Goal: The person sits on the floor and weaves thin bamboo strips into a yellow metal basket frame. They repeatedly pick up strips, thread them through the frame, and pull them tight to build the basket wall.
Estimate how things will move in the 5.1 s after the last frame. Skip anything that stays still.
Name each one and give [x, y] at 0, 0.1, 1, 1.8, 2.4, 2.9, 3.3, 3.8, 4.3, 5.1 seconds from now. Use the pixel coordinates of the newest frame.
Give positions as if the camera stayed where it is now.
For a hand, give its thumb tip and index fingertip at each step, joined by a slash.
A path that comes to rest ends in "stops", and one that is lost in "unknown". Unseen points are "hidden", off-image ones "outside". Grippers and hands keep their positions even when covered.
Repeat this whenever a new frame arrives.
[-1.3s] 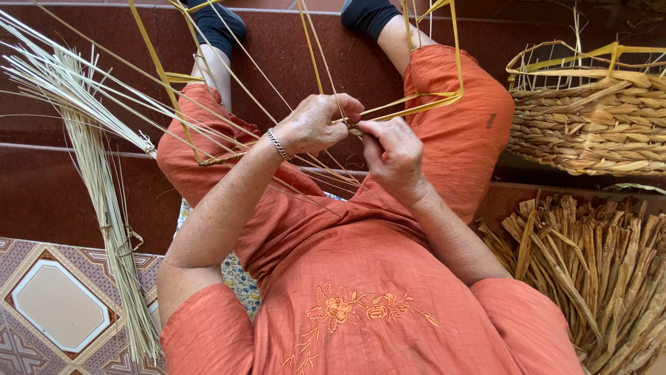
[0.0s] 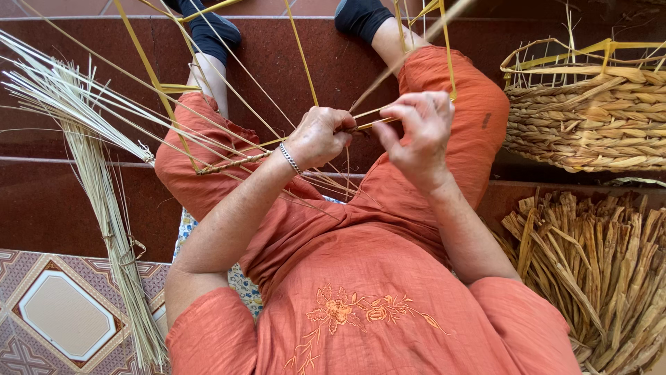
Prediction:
yellow metal basket frame: [307, 78] [308, 77] [309, 79] [326, 21] [319, 16] [328, 37] [310, 68] [300, 68] [309, 83] [327, 111]
thin bamboo strip: [399, 63] [372, 72] [310, 74] [291, 50] [293, 50] [299, 73] [326, 79] hidden hidden hidden
thin bamboo strip: hidden hidden hidden hidden [160, 189] outside [125, 235] [328, 48] [347, 66] [303, 115]
left hand: [348, 136]/[354, 128] [349, 137]/[355, 130] [302, 140]/[295, 110] [164, 163]/[169, 173] [177, 207]/[180, 208] [180, 346]/[183, 351] [27, 290]/[34, 283] [344, 81]/[342, 72] [364, 115]/[360, 111] [335, 151]/[334, 145]
right hand: [369, 124]/[381, 114] [363, 141]/[376, 126] [361, 126]/[366, 123] [376, 89]/[384, 91] [376, 85]/[385, 85] [377, 94]/[380, 93] [371, 112]/[371, 113] [366, 121]/[371, 123] [369, 127]/[373, 127] [533, 245]/[536, 243]

